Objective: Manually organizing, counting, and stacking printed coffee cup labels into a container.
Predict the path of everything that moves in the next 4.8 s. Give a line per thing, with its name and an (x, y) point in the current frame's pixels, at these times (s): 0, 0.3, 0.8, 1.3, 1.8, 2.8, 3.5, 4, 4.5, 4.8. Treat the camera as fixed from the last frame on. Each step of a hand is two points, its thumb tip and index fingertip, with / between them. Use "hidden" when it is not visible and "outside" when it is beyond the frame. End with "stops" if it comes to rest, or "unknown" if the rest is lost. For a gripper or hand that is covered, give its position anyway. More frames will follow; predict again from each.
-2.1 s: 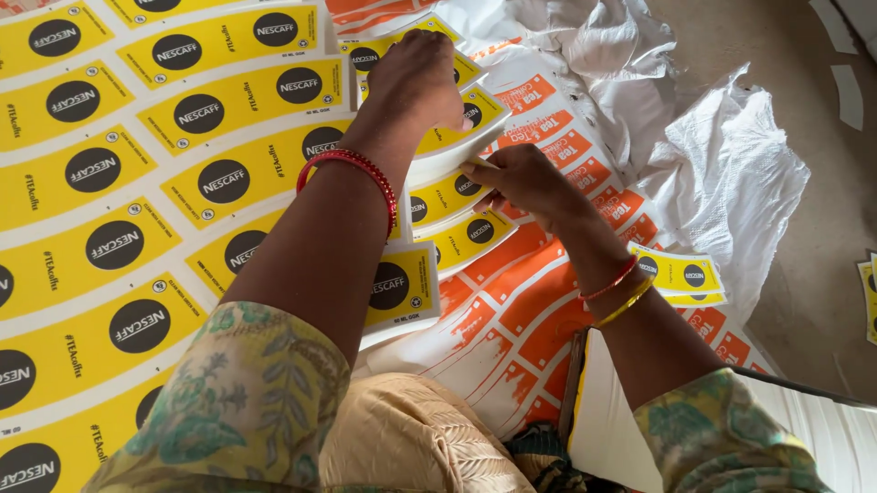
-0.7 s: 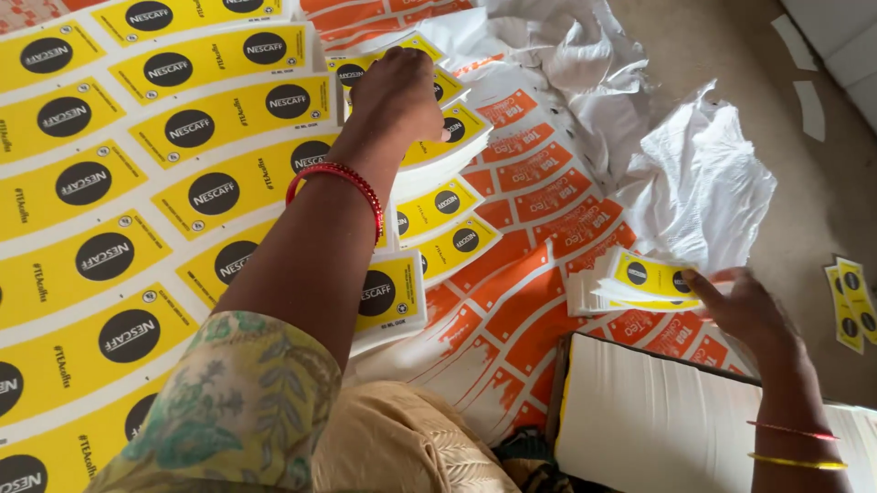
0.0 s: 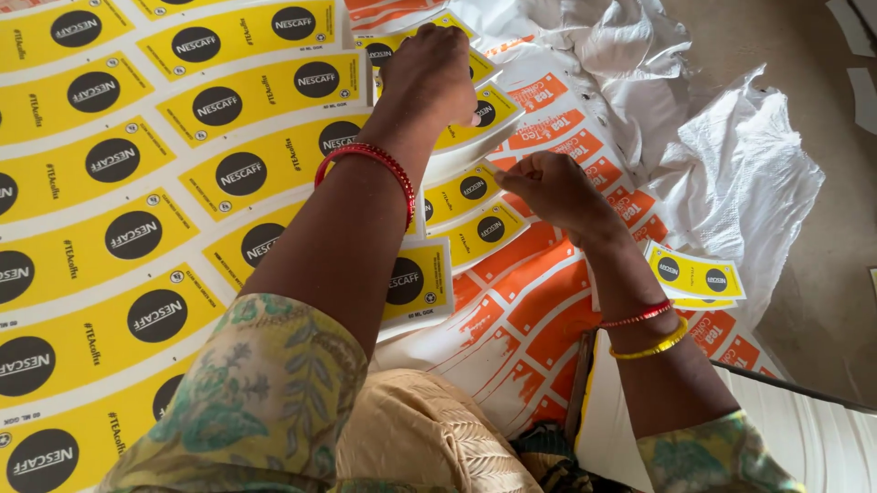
bunch of yellow Nescafe cup labels: (448, 200) (450, 198) (445, 194) (452, 198) (456, 202) (626, 156) (580, 181) stops
left hand: (473, 123)/(451, 51) (474, 122)/(451, 53) (466, 118)/(445, 48) (475, 116)/(450, 43) (466, 111)/(448, 42) (460, 109)/(444, 45) (451, 116)/(437, 48) (453, 114)/(436, 43) (454, 115)/(437, 43) (460, 110)/(439, 30)
right hand: (502, 179)/(511, 186) (497, 169)/(513, 178) (476, 163)/(484, 175) (473, 170)/(487, 182) (461, 225)/(464, 205) (672, 139)/(664, 162) (493, 190)/(501, 179) (462, 171)/(468, 184) (462, 171)/(479, 173) (467, 178)/(479, 176)

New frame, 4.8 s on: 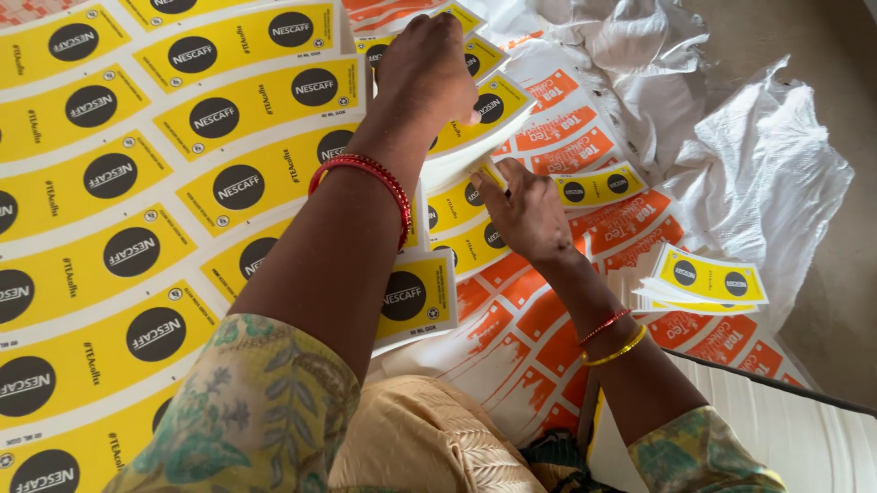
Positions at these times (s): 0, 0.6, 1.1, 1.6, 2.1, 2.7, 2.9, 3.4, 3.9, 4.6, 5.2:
bunch of yellow Nescafe cup labels: (452, 205) (458, 196) (440, 209) (439, 208) (446, 199) (458, 237) (461, 254) (715, 192) (586, 175) stops
left hand: (469, 116)/(446, 36) (469, 108)/(452, 36) (460, 106)/(443, 43) (456, 113)/(443, 54) (448, 93)/(448, 50) (460, 175)/(466, 32) (466, 174)/(464, 42) (461, 171)/(458, 43) (450, 164)/(451, 25) (476, 95)/(450, 2) (468, 88)/(459, 18)
right hand: (477, 184)/(489, 182) (469, 170)/(477, 163) (458, 193)/(455, 176) (461, 190)/(473, 182) (466, 187)/(482, 186) (457, 232)/(492, 236) (460, 274)/(487, 281) (747, 175)/(731, 185) (587, 158)/(615, 136) (437, 226)/(456, 233) (469, 207)/(485, 218)

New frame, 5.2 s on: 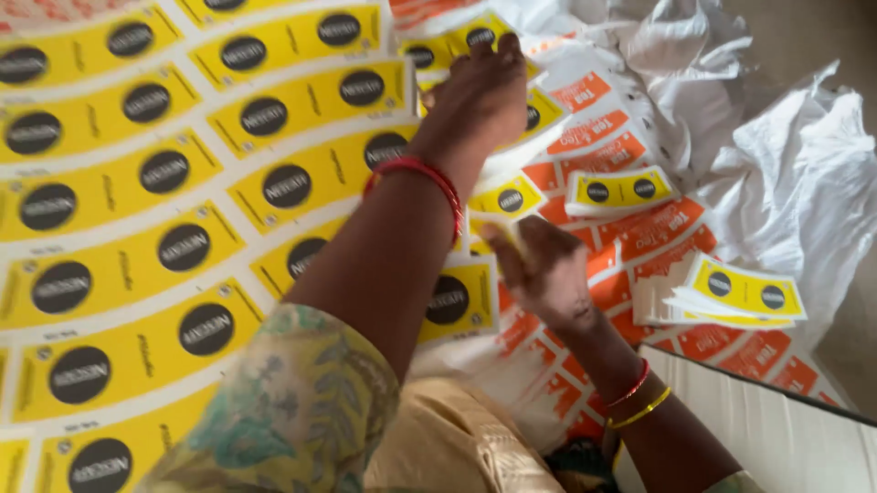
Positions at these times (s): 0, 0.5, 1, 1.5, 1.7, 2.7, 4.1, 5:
bunch of yellow Nescafe cup labels: (489, 236) (683, 177) (622, 183) (622, 183) (622, 183) (622, 183) hidden hidden
bunch of yellow Nescafe cup labels: hidden hidden (490, 248) (490, 244) (494, 253) (529, 251) (626, 183) (626, 183)
left hand: (508, 105)/(502, 39) (490, 98)/(501, 47) (484, 108)/(489, 47) (496, 174)/(505, 45) stops
right hand: (504, 219)/(519, 230) (724, 154)/(718, 171) (565, 224)/(577, 208) (508, 217)/(515, 223) (496, 236)/(512, 228) (576, 231)/(573, 229) (508, 222)/(514, 232) (536, 242)/(544, 238)

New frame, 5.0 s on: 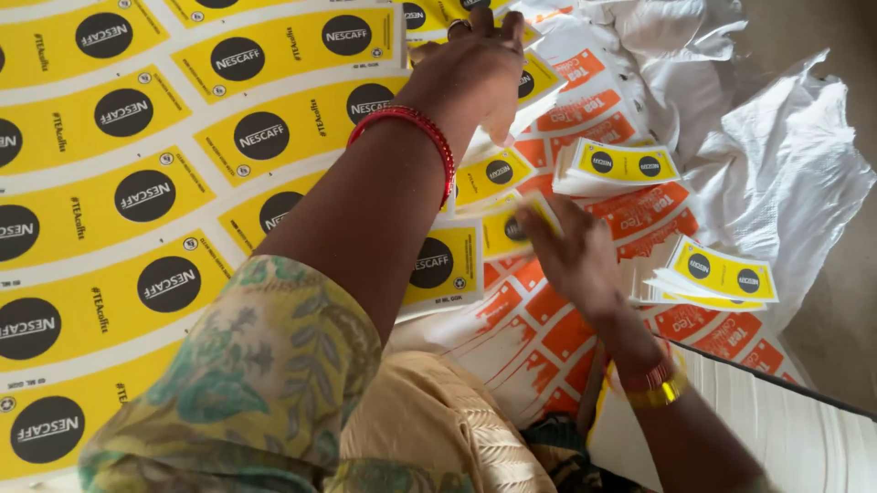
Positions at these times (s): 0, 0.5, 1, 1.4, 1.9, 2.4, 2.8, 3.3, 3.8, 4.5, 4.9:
bunch of yellow Nescafe cup labels: (499, 233) (658, 153) (628, 163) (628, 163) (628, 163) (628, 163) (628, 163) hidden hidden hidden hidden
bunch of yellow Nescafe cup labels: hidden hidden (472, 226) (477, 225) (486, 231) (494, 247) (608, 265) (640, 157) stops
right hand: (527, 224)/(535, 220) (698, 139)/(689, 156) (545, 218)/(558, 193) (502, 205)/(507, 210) (494, 215)/(509, 211) (492, 252)/(496, 238) (653, 272)/(649, 271) (674, 150)/(685, 164) (495, 223)/(508, 218) (468, 256)/(477, 236) (488, 222)/(499, 219)

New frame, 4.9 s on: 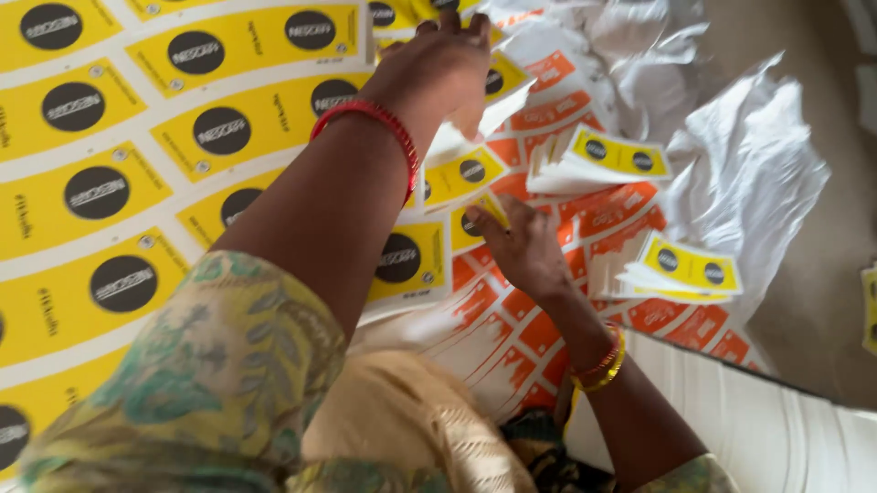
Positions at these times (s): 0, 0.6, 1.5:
bunch of yellow Nescafe cup labels: (463, 227) (645, 139) (610, 149)
left hand: (463, 137)/(472, 8) (471, 140)/(484, 4) (470, 145)/(481, 28)
right hand: (472, 214)/(483, 211) (690, 123)/(684, 145) (473, 218)/(487, 223)

